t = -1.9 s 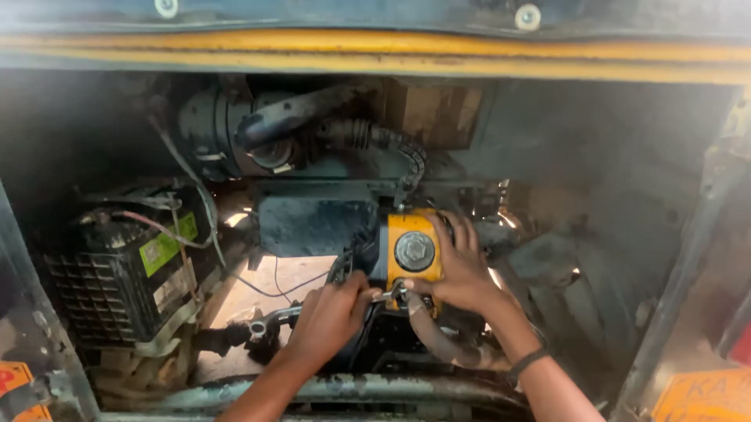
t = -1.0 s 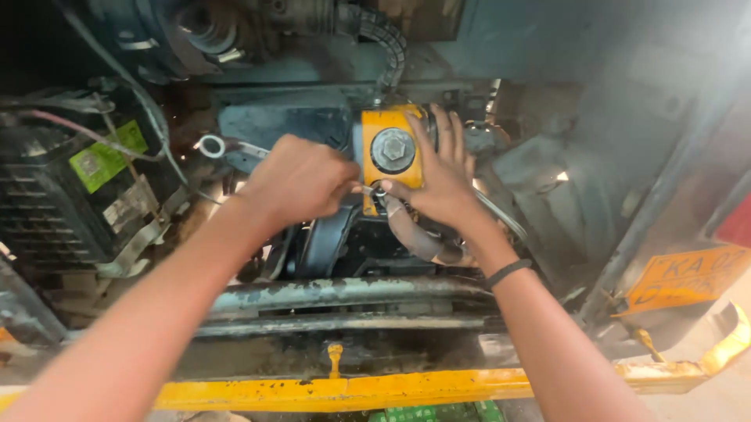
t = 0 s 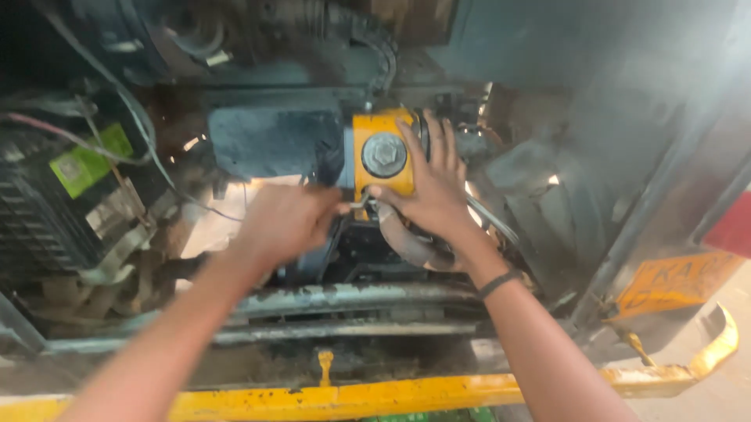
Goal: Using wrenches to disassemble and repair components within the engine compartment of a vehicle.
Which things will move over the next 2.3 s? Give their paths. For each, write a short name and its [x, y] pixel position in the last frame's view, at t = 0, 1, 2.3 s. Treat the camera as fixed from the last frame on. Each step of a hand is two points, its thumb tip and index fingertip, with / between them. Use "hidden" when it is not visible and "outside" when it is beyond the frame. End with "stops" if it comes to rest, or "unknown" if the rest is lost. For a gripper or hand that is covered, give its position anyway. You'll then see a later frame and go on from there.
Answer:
silver ring wrench: [296, 216] [292, 151] [297, 219]
left hand: [340, 209]/[330, 209] [321, 197]/[315, 191] [331, 213]/[333, 208]

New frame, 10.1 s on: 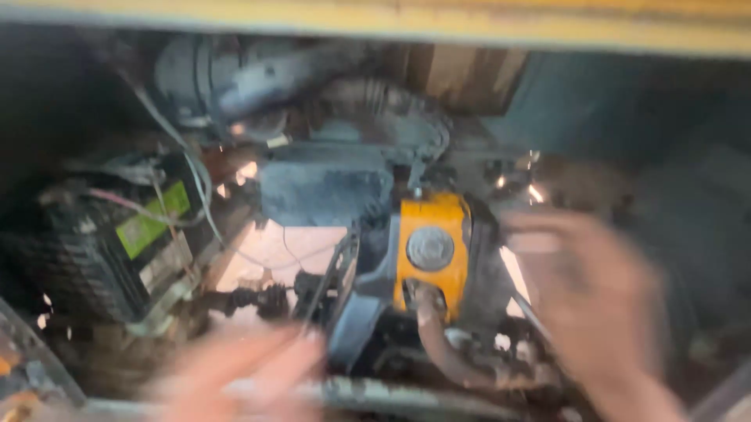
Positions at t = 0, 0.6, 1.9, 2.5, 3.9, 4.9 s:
left hand: [331, 418]/[328, 390] [414, 309]/[404, 296] [417, 302]/[401, 303] [418, 297]/[412, 313] [415, 304]/[397, 301] [412, 309]/[399, 314]
right hand: [526, 257]/[525, 223] [430, 256]/[418, 224] [429, 257]/[419, 224] [430, 258]/[420, 220] [429, 256]/[424, 227] [426, 281]/[423, 236]

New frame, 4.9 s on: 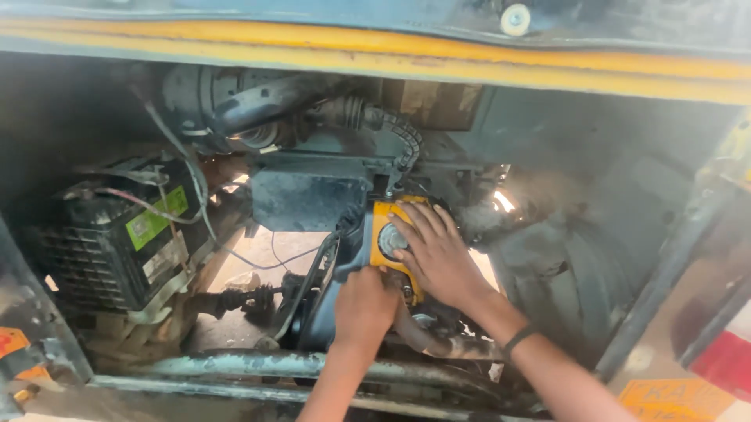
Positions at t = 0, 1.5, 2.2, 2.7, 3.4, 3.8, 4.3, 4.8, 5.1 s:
silver ring wrench: hidden hidden hidden outside outside outside outside outside [326, 338]
left hand: [389, 280]/[379, 285] [390, 275]/[382, 293] [395, 277]/[388, 295] outside outside outside outside outside [347, 323]/[356, 315]
right hand: [398, 252]/[396, 217] [403, 256]/[401, 223] [406, 255]/[403, 222] [379, 294]/[381, 244] outside outside unknown

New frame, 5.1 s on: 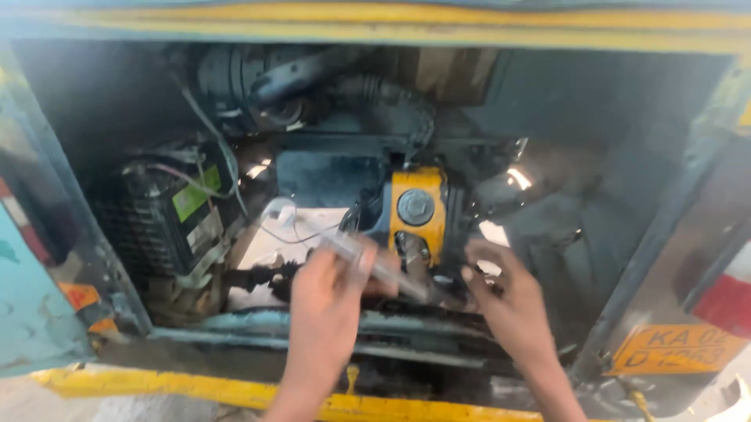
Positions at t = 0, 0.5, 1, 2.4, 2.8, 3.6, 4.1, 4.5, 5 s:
silver ring wrench: [356, 252] [484, 218] [486, 218] [464, 191] [438, 190] [496, 221] [432, 201] [501, 226] [501, 225]
left hand: [370, 255]/[377, 252] [474, 232]/[479, 225] [478, 229]/[484, 226] [496, 189]/[490, 200] [463, 168]/[454, 196] [502, 229]/[493, 231] [435, 195]/[440, 204] [514, 239]/[513, 233] [489, 236]/[505, 229]
right hand: [466, 272]/[473, 247] [489, 250]/[498, 226] [450, 257]/[480, 223] [434, 243]/[466, 218] [433, 245]/[475, 215] [422, 265]/[469, 227] [424, 263]/[474, 223] [429, 267]/[454, 237] [425, 263]/[461, 227]

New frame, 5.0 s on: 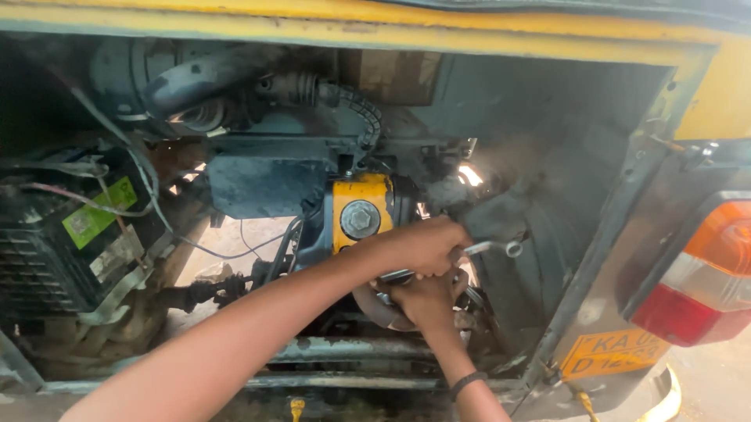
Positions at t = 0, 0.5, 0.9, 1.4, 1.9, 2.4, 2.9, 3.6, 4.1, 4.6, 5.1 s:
silver ring wrench: [449, 258] [429, 244] [358, 222] [433, 243] [328, 210] outside hidden hidden hidden hidden hidden
left hand: [441, 259]/[457, 251] [437, 243]/[447, 231] [369, 228]/[374, 209] [436, 247]/[447, 236] [327, 200]/[338, 204] outside outside [378, 234]/[378, 232] [369, 255]/[374, 247] [368, 255]/[373, 249] [368, 260]/[370, 254]
right hand: [377, 288]/[414, 246] [381, 289]/[413, 246] [374, 288]/[436, 241] [390, 295]/[415, 259] [378, 292]/[419, 232] [383, 299]/[377, 285] [386, 308]/[378, 296] [398, 300]/[386, 295] [405, 308]/[390, 292] [394, 301]/[385, 288] [392, 296]/[386, 281]

